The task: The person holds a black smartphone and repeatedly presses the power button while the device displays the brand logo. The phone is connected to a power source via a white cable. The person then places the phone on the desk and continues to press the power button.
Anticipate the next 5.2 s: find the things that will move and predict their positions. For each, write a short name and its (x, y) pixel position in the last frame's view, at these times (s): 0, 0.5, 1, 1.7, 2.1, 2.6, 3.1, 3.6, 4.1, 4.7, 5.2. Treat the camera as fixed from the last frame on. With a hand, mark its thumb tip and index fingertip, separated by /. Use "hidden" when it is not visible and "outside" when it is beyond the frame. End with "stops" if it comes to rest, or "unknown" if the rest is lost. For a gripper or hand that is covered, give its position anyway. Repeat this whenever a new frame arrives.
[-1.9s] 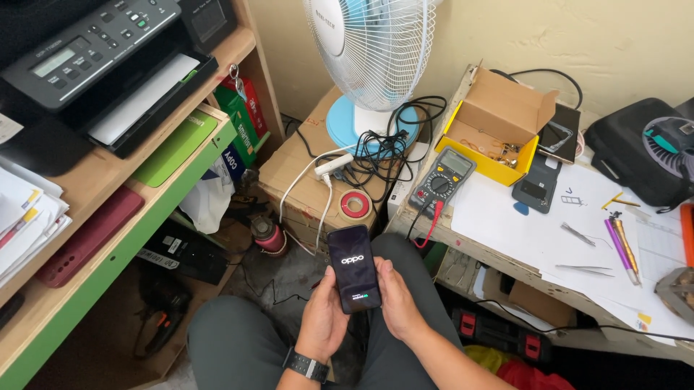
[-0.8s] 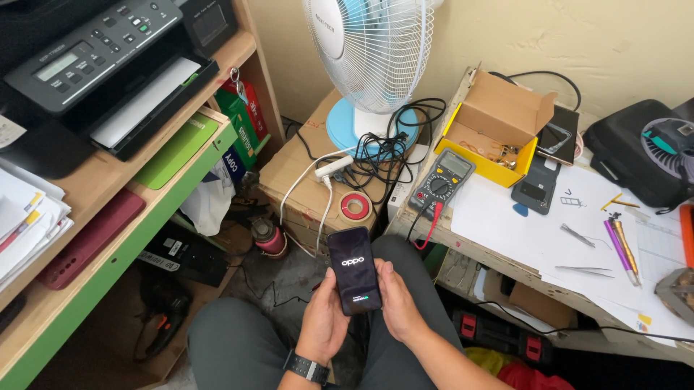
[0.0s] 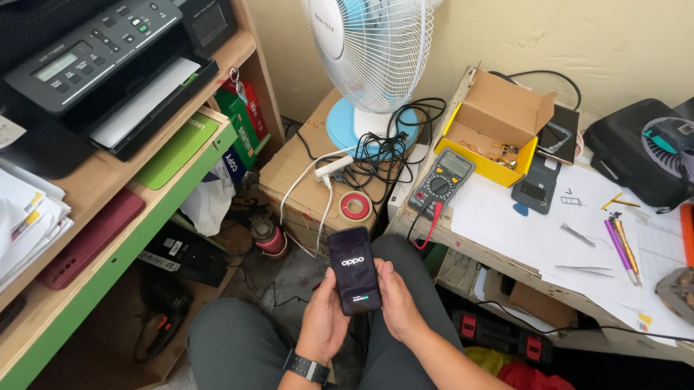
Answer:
black OPPO smartphone: (354, 271) (354, 270) (354, 271) (345, 273) (342, 272) stops
left hand: (328, 270)/(353, 261) (328, 269)/(353, 261) (328, 269)/(352, 260) (318, 269)/(343, 261) (316, 269)/(339, 260) stops
right hand: (389, 263)/(355, 268) (388, 264)/(357, 270) (389, 264)/(355, 268) (374, 267)/(360, 269) (366, 272)/(359, 274) stops

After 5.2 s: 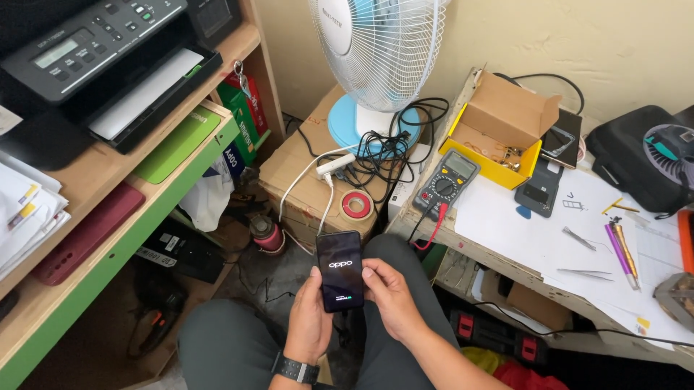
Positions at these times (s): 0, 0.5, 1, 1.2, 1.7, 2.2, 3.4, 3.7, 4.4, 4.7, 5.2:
black OPPO smartphone: (340, 271) (342, 273) (344, 277) (347, 279) stops
left hand: (314, 268)/(338, 260) (317, 268)/(341, 262) (319, 271)/(334, 270) (323, 273)/(330, 279) (325, 273)/(340, 270) stops
right hand: (364, 270)/(356, 271) (367, 274)/(360, 270) (469, 240)/(485, 208) (451, 246)/(465, 220) (457, 234)/(464, 222) (453, 246)/(473, 215) (453, 238)/(479, 214) (452, 239)/(474, 213) (453, 248)/(469, 221) (461, 243)/(488, 210) (439, 250)/(468, 214)

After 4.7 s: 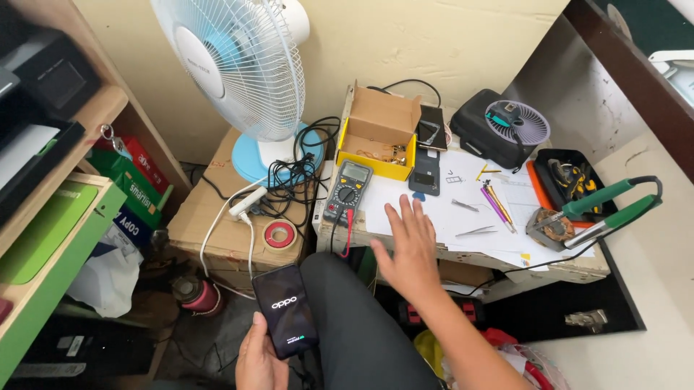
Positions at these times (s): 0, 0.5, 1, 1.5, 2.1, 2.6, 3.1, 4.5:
black OPPO smartphone: (285, 311) (287, 311) (287, 312) (289, 311) (290, 309) (323, 289) (386, 250) (387, 216)
left hand: (257, 314)/(276, 304) (259, 313)/(277, 304) (263, 313)/(276, 306) (263, 314)/(278, 305) (264, 311)/(287, 300) (290, 290)/(326, 276) (370, 248)/(391, 247) (378, 204)/(369, 199)
right hand: (374, 241)/(387, 206) (361, 253)/(374, 214) (364, 253)/(371, 218) (364, 254)/(371, 218) (364, 253)/(368, 220) (363, 252)/(367, 220) (389, 235)/(388, 213) (406, 214)/(402, 204)

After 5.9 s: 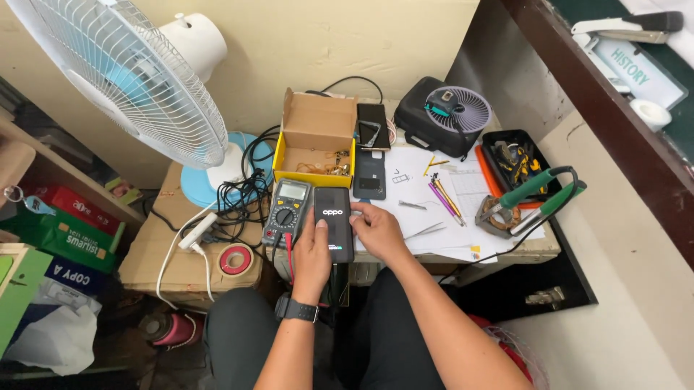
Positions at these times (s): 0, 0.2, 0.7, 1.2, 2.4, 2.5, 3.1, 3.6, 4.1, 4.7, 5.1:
left hand: (322, 223)/(314, 209) (322, 224)/(314, 209) (329, 264)/(313, 202) (333, 263)/(316, 204) (334, 266)/(318, 208) (335, 267)/(319, 209) (333, 273)/(317, 208) (335, 268)/(320, 209) stops
right hand: (354, 218)/(350, 206) (355, 218)/(348, 206) (356, 218)/(351, 204) (355, 237)/(351, 207) (356, 229)/(353, 208) stops

